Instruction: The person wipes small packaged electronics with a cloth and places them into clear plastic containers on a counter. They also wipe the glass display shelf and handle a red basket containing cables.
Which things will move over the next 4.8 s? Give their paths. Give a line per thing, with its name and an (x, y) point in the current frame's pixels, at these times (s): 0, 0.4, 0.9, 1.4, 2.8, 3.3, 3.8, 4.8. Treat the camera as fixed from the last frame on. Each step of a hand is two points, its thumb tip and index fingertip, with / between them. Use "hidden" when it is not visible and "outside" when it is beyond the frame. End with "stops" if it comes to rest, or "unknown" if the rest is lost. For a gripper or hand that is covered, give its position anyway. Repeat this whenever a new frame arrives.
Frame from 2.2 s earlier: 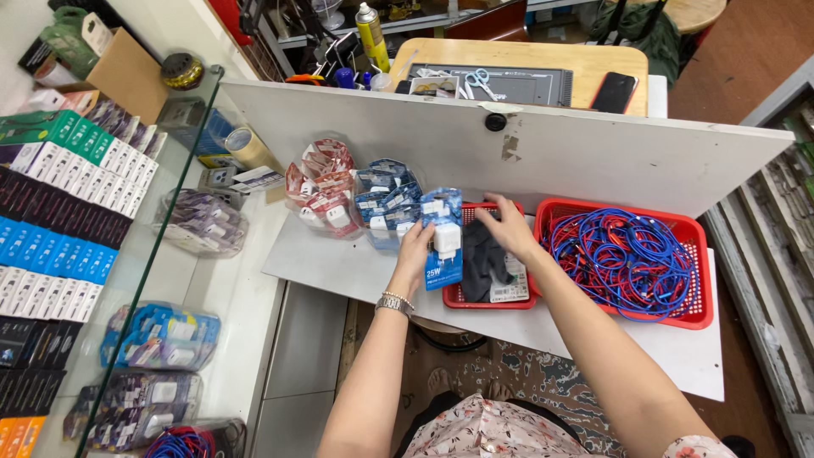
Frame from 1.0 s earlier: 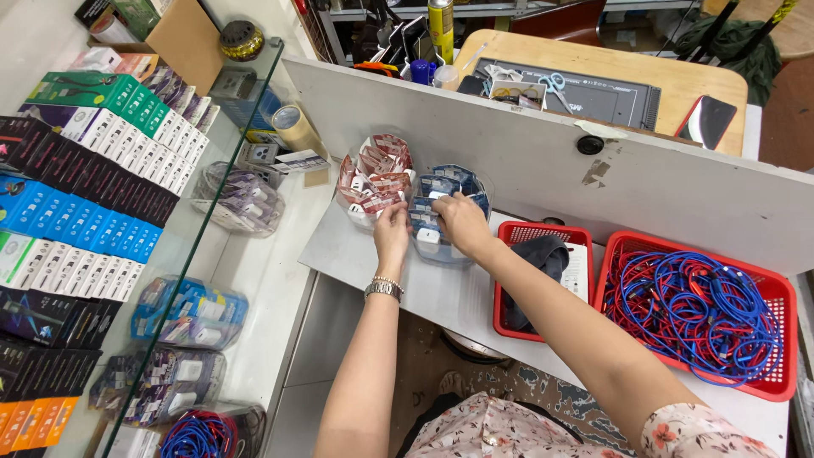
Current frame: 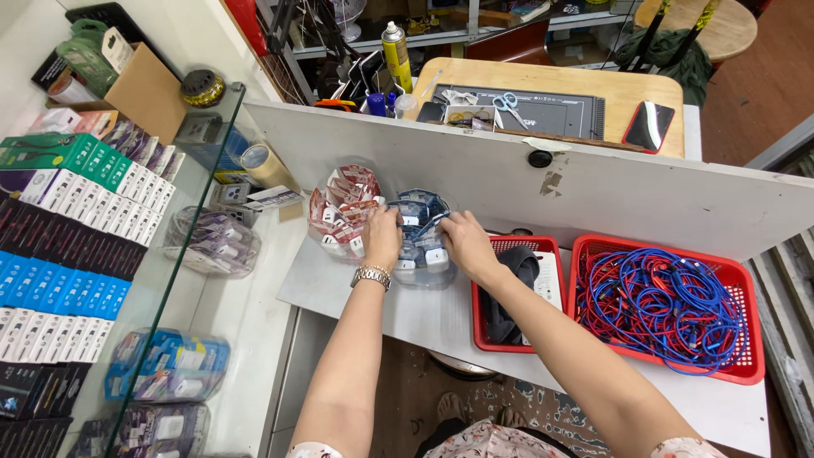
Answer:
blue carded charger pack: (546, 285) (546, 285) (546, 285) (546, 285) (542, 290) (518, 275) (523, 272) (528, 257)
dark grey cloth: (506, 290) (506, 290) (506, 290) (506, 290) (589, 252) (557, 268) (541, 254) (544, 267)
left hand: (398, 229)/(398, 221) (394, 219)/(395, 216) (393, 209)/(396, 203) (395, 215)/(395, 205) (566, 303)/(529, 291) (506, 277)/(511, 264) (511, 288)/(514, 260) (535, 253)/(502, 229)
right hand: (443, 239)/(439, 235) (422, 226)/(419, 220) (404, 223)/(406, 220) (425, 209)/(425, 205) (609, 257)/(618, 238) (576, 276)/(583, 249) (539, 248)/(558, 224) (557, 247)/(525, 249)

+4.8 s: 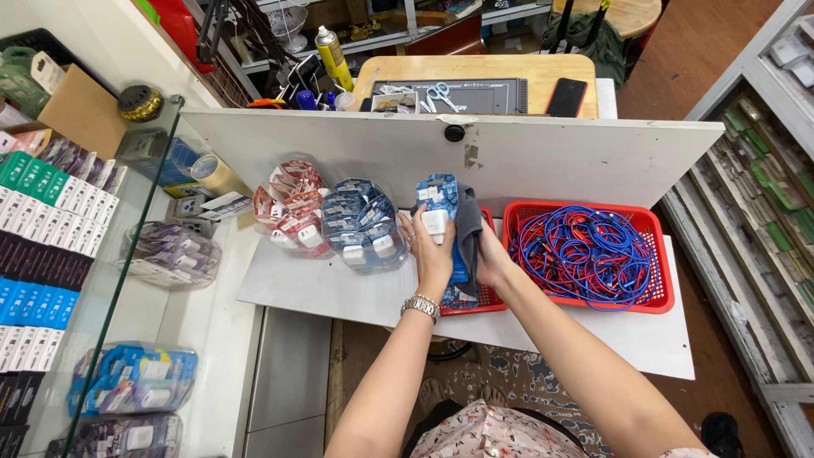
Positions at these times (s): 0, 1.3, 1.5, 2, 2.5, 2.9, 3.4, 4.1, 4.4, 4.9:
blue carded charger pack: (440, 223) (431, 180) (379, 161) (357, 182) (354, 209) (354, 214) (359, 156) (315, 173) (299, 178) (309, 203)
dark grey cloth: (469, 235) (448, 270) stops
left hand: (452, 221)/(421, 203) (416, 220)/(383, 190) (369, 239)/(367, 232) (364, 248)/(363, 241) (363, 242)/(360, 234) (360, 241)/(358, 235) (335, 229)/(326, 213) (340, 234)/(339, 214) (343, 235)/(341, 214) (329, 232)/(326, 219)
right hand: (472, 213)/(447, 219) (450, 172)/(447, 161) (399, 150)/(395, 139) (370, 165)/(367, 158) (371, 194)/(370, 180) (368, 206)/(365, 193) (387, 132)/(387, 121) (334, 143)/(329, 136) (309, 150)/(304, 144) (315, 190)/(307, 181)

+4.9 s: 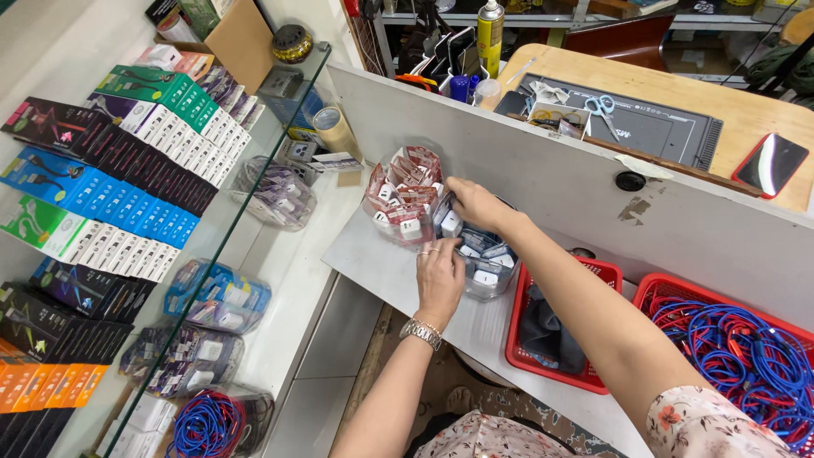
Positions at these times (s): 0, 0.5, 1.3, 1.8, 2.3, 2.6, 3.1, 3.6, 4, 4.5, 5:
blue carded charger pack: hidden hidden hidden (568, 327) (593, 327) (593, 321) (589, 305) (601, 318) (578, 299) (608, 303) (564, 274)
dark grey cloth: (548, 331) (548, 331) (566, 325) (647, 301) (614, 307) (627, 300) (659, 292) (638, 287) (638, 292) (639, 276) (589, 324)
left hand: (456, 254)/(456, 240) (448, 241)/(448, 220) (560, 301)/(562, 293) (574, 335)/(555, 312) (603, 328)/(578, 312) (607, 339)/(579, 309) (595, 334)/(567, 260) (605, 351)/(590, 283) (595, 324)/(555, 269) (605, 314)/(585, 279) (586, 286)/(548, 257)
right hand: (453, 202)/(448, 190) (469, 212)/(456, 212) (570, 355)/(563, 317) (681, 310)/(681, 298) (632, 312)/(627, 297) (623, 291)/(651, 281) (669, 288)/(684, 277) (632, 287)/(662, 281) (650, 289)/(672, 280) (655, 285)/(627, 270) (611, 306)/(603, 292)

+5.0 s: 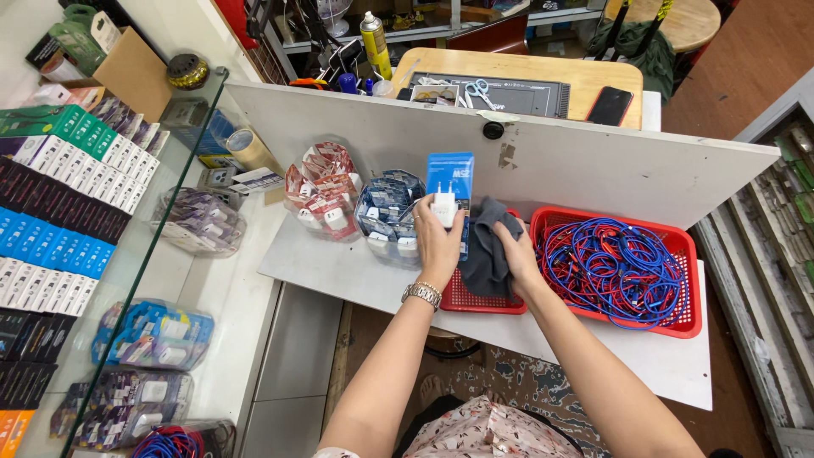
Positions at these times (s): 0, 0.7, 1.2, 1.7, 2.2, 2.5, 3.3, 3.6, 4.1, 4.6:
blue carded charger pack: (446, 204) (447, 156) (395, 183) (426, 151) (404, 171) (402, 170) (401, 181) (415, 162) (415, 153) (394, 175)
dark grey cloth: (488, 248) (462, 251) stops
left hand: (464, 208)/(432, 193) (397, 208)/(389, 190) (387, 225)/(388, 208) (390, 206)/(391, 183) (385, 211)/(389, 196) (383, 212)/(388, 198) (383, 210)/(390, 200) (380, 199)/(382, 181) (390, 201)/(391, 191) (386, 201)/(390, 193)
right hand: (496, 224)/(493, 219) (478, 154)/(477, 151) (398, 160)/(403, 152) (435, 124)/(442, 114) (408, 146)/(413, 141) (404, 146)/(409, 141) (402, 155)/(406, 147) (421, 135)/(427, 125) (420, 126)/(427, 119) (393, 153)/(397, 145)

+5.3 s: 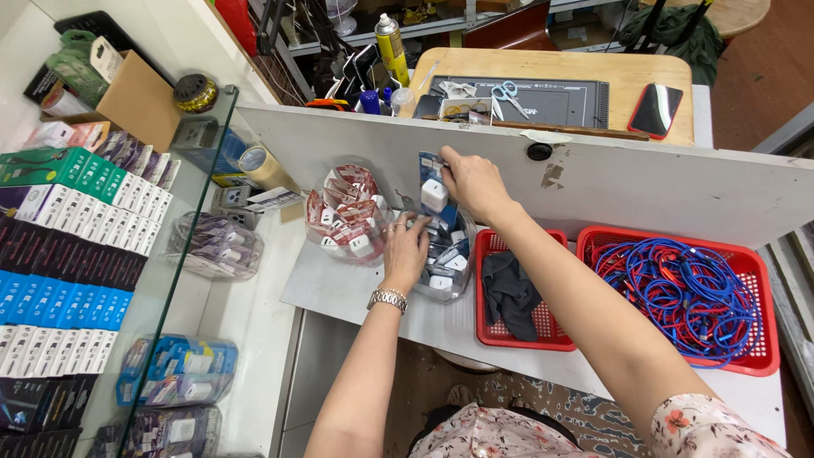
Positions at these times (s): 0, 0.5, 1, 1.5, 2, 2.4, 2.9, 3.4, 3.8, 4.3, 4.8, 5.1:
blue carded charger pack: (436, 191) (454, 211) (443, 170) (407, 204) (413, 198) (424, 207) (391, 152) stops
clear tub of blue charger packs: (434, 253) (434, 253) (434, 253) (434, 253) (434, 253) (434, 253) (428, 239) (417, 222) (407, 211) stops
clear tub of purple charger packs: (218, 246) (218, 246) (218, 246) (218, 246) (218, 246) (218, 246) (218, 246) (218, 246) (218, 246) (218, 246) (218, 246) (206, 225)
left hand: (425, 233)/(429, 221) (426, 229)/(426, 225) (419, 231)/(421, 226) (416, 233)/(418, 221) (419, 228)/(411, 206) (419, 216)/(409, 188) (398, 248)/(380, 236) (389, 248)/(370, 240) (338, 294)/(337, 283) (237, 310)/(245, 298) (202, 268)/(191, 272) (211, 249)/(203, 251)
right hand: (444, 173)/(448, 165) (477, 184)/(459, 183) (469, 158)/(478, 151) (414, 207)/(421, 203) (415, 202)/(423, 198) (445, 208)/(439, 211) (460, 226)/(468, 226) (451, 216)/(455, 203) (356, 261)/(353, 256) (258, 285)/(258, 280) (227, 233)/(237, 221) (221, 212)/(237, 194)

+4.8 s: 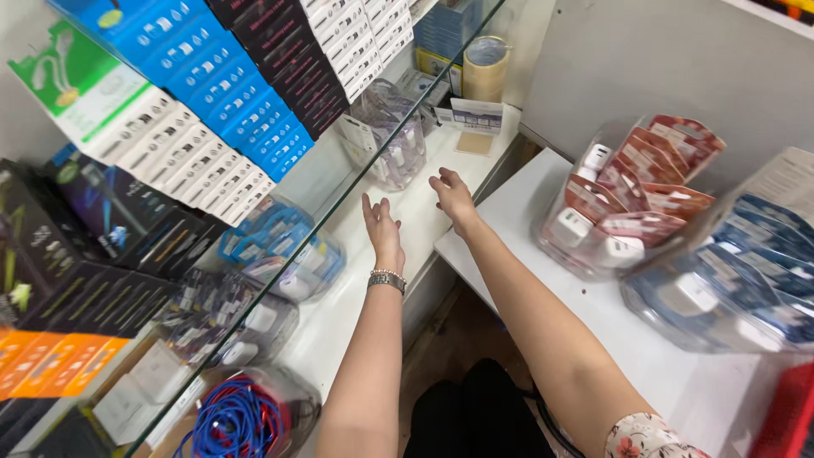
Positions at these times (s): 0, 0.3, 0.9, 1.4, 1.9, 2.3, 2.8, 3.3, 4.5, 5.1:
dark grey cloth: outside outside outside outside outside outside outside outside (442, 334) (400, 260)
clear tub of purple charger packs: (385, 137) (402, 152) (416, 192) (401, 239) (426, 319) (575, 384) (666, 406) (670, 387) stops
left hand: (384, 200)/(364, 195) (399, 183)/(382, 177) (404, 221)/(390, 213) (380, 281)/(368, 265) (376, 371)/(385, 351) (532, 449)/(528, 416) outside/(623, 457) outside (380, 329)/(375, 321) (375, 294)/(375, 287)
right hand: (433, 178)/(442, 170) (429, 148)/(449, 137) (440, 194)/(451, 176) (433, 256)/(450, 234) (473, 339)/(488, 310) (650, 421)/(659, 375) outside/(792, 421) outside (433, 335)/(451, 297) (399, 296)/(399, 265)

